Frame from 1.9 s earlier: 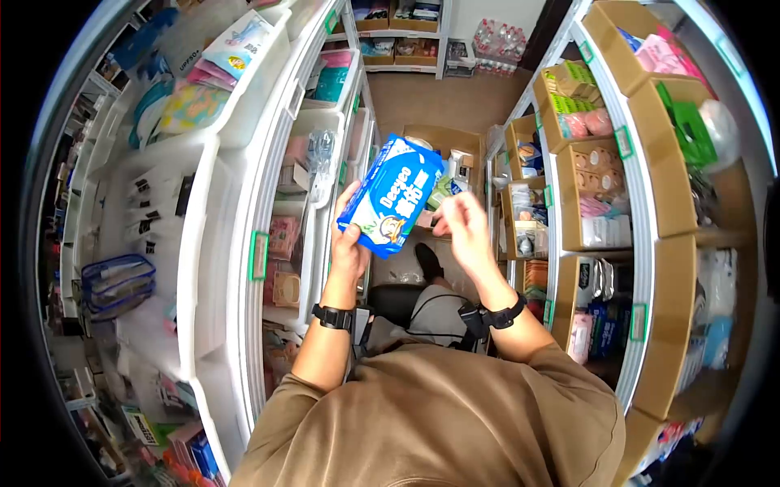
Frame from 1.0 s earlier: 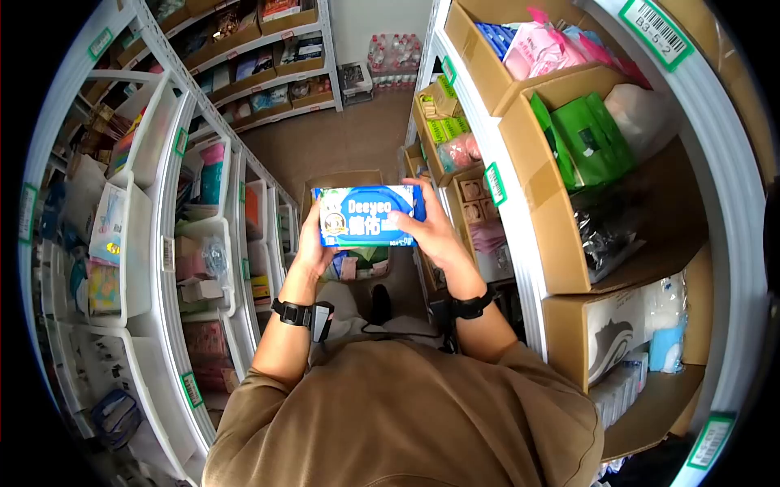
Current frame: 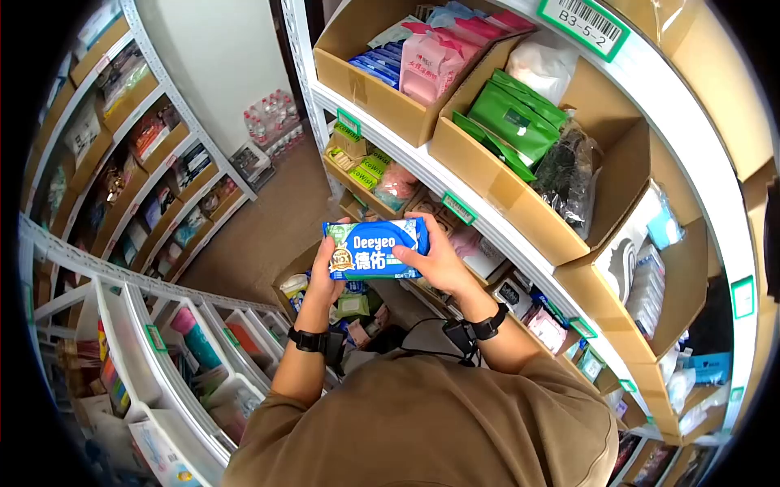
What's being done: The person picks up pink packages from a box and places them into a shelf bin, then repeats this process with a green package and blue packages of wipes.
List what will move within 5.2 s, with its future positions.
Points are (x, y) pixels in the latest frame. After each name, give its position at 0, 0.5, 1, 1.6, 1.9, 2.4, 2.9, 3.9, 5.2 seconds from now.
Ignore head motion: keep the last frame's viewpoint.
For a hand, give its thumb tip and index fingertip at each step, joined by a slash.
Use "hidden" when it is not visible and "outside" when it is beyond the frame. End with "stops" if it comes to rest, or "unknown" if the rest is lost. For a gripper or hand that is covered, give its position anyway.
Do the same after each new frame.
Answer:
large blue Deeyeo wipes pack: (375, 248) (396, 251) (479, 290) (558, 359) (579, 386) (576, 413) (567, 414) (510, 357) (553, 339)
cardboard bin of blue, pink and black packs: (530, 310) (530, 310) (530, 310) (530, 310) (530, 310) (530, 310) (530, 310) (530, 310) (523, 338)
left hand: (324, 228)/(349, 219) (350, 221)/(382, 222) (443, 255)/(463, 260) (547, 341)/(543, 340) (577, 373)/(571, 368) (583, 400)/(577, 388) (586, 392)/(570, 392) (514, 343)/(512, 333) (543, 349)/(560, 320)
right hand: (394, 248)/(406, 216) (424, 249)/(439, 229) (514, 299)/(524, 282) (581, 374)/(590, 359) (594, 400)/(599, 389) (585, 431)/(585, 422) (577, 429)/(575, 422) (544, 365)/(537, 359) (513, 359)/(503, 370)

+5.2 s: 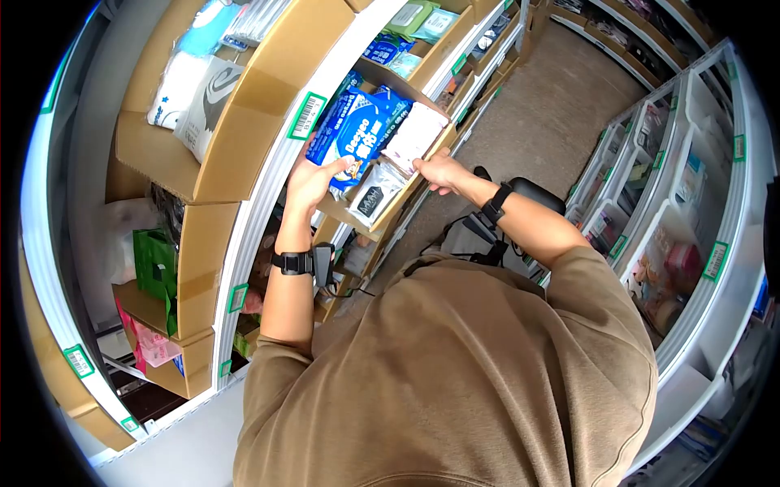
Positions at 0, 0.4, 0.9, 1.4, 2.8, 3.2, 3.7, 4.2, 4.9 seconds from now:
large blue Deeyeo wipes pack: (349, 138) (347, 95) (351, 103) (357, 98) hidden hidden hidden hidden hidden
cardboard bin of blue, pink and black packs: (381, 152) (384, 148) (387, 147) (389, 146) (335, 155) stops
left hand: (357, 157)/(328, 131) (353, 117)/(334, 113) (343, 113)/(336, 106) (364, 119)/(356, 107) (325, 280)/(323, 279) (411, 345)/(411, 343) (415, 347)/(419, 349) (424, 309)/(427, 317) (422, 289)/(427, 286)
right hand: (411, 158)/(440, 156) (418, 162)/(441, 165) (418, 161)/(433, 171) (406, 186)/(416, 192) (353, 227)/(357, 224) (354, 270)/(356, 268) (378, 336)/(377, 332) (410, 287)/(409, 283) (405, 279)/(404, 276)

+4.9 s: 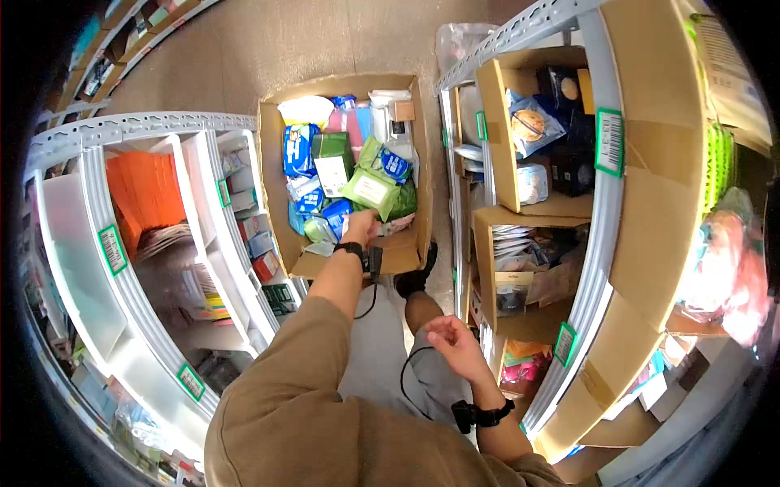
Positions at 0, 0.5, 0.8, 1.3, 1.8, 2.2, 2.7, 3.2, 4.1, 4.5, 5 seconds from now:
light green wipes pack: (370, 191) (371, 188) (369, 203) hidden hidden hidden hidden outside outside outside outside
left hand: (377, 205)/(375, 212) (371, 181)/(364, 185) (366, 200)/(359, 187) unknown
right hand: (431, 331)/(433, 323) (432, 329)/(434, 321) (428, 359)/(431, 348) unknown

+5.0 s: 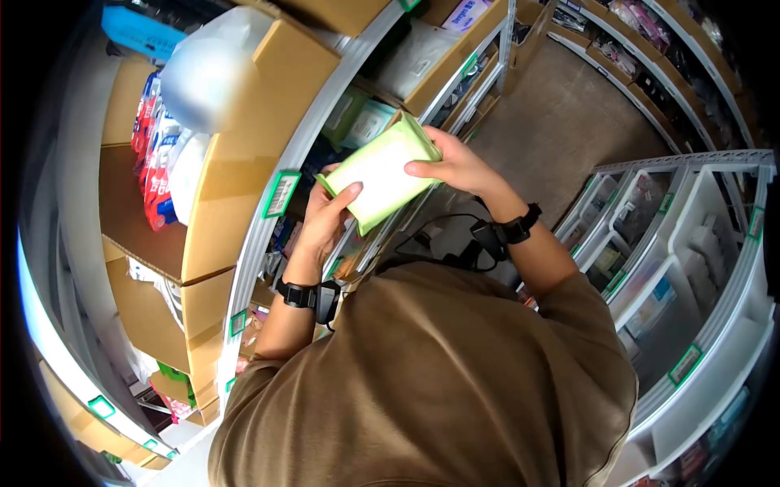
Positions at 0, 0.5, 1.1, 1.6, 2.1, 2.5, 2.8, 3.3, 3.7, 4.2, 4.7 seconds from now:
light green wipes pack: (380, 173) (339, 214) (355, 183) (328, 110) (338, 105) (337, 104) (342, 102) (339, 118) hidden hidden hidden
cardboard bin of green, teal and blue wipes: (353, 134) (353, 157) (384, 182) (384, 175) (386, 176) (385, 176) (386, 176) (382, 174) (363, 156) (353, 161) (353, 161)
left hand: (355, 182)/(356, 167) (319, 226)/(309, 207) (344, 184)/(343, 174) (318, 114)/(313, 110) (338, 118)/(315, 102) (335, 120)/(314, 103) (346, 117)/(323, 99) (425, 151)/(384, 117) (380, 215)/(379, 182) (324, 241)/(321, 224) (334, 322)/(327, 309)
right hand: (407, 164)/(399, 136) (369, 149)/(409, 133) (438, 191)/(449, 178) (439, 194)/(469, 182) (438, 194)/(477, 175) (439, 194)/(478, 176) (438, 194)/(477, 177) (437, 194)/(475, 171) (390, 175)/(392, 168) (367, 154)/(378, 155) (338, 258)/(343, 259)

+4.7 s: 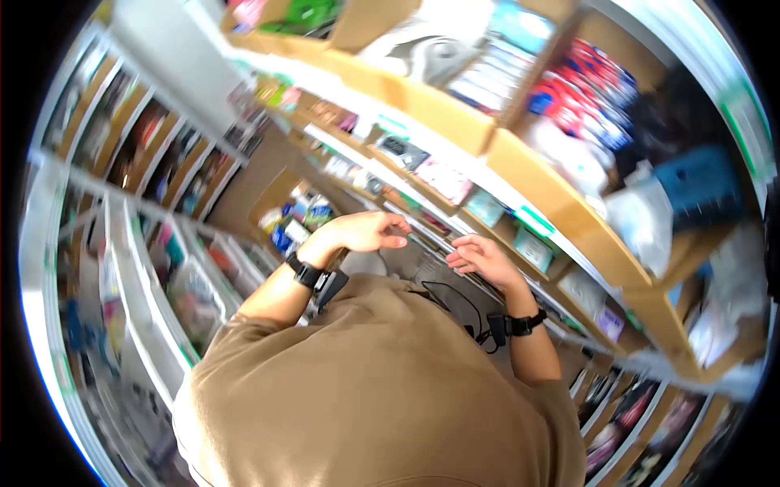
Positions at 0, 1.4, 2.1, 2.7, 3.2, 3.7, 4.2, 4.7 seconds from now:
small blue Deeyeo wipes pouch: hidden (306, 204) (306, 204) (310, 208) (271, 186) (216, 129) (214, 120) (241, 98)
left hand: (404, 241)/(408, 227) (231, 216)/(232, 215) (244, 203)/(246, 204) (290, 248)/(292, 248) (261, 207)/(257, 208) (210, 129)/(214, 132) (207, 119)/(212, 119) (231, 100)/(239, 104)
right hand: (460, 246)/(453, 244) (277, 168)/(281, 167) (279, 190)/(283, 186) (306, 211)/(305, 210) (271, 184)/(271, 184) (215, 108)/(217, 113) (214, 108)/(215, 111) (238, 109)/(241, 107)

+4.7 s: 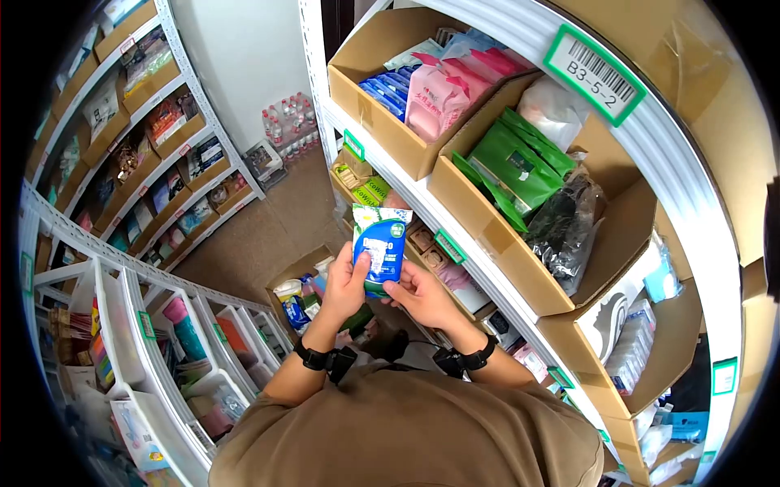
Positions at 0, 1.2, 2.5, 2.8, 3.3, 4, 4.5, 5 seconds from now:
small blue Deeyeo wipes pouch: (379, 248) (445, 270) (434, 271) (449, 278) (459, 297) (446, 325) (488, 370) (536, 412)
left hand: (364, 249)/(370, 255) (370, 160)/(377, 155) (408, 70)/(403, 62) (377, 61)/(366, 55) (413, 80)/(394, 71) (437, 332)/(447, 320) (483, 377)/(497, 364) (526, 424)/(543, 411)
right hand: (385, 283)/(381, 270) (434, 296)/(440, 270) (421, 294)/(428, 272) (436, 300)/(444, 278) (449, 320)/(457, 298) (440, 356)/(453, 330) (475, 398)/(492, 376) (521, 436)/(534, 420)

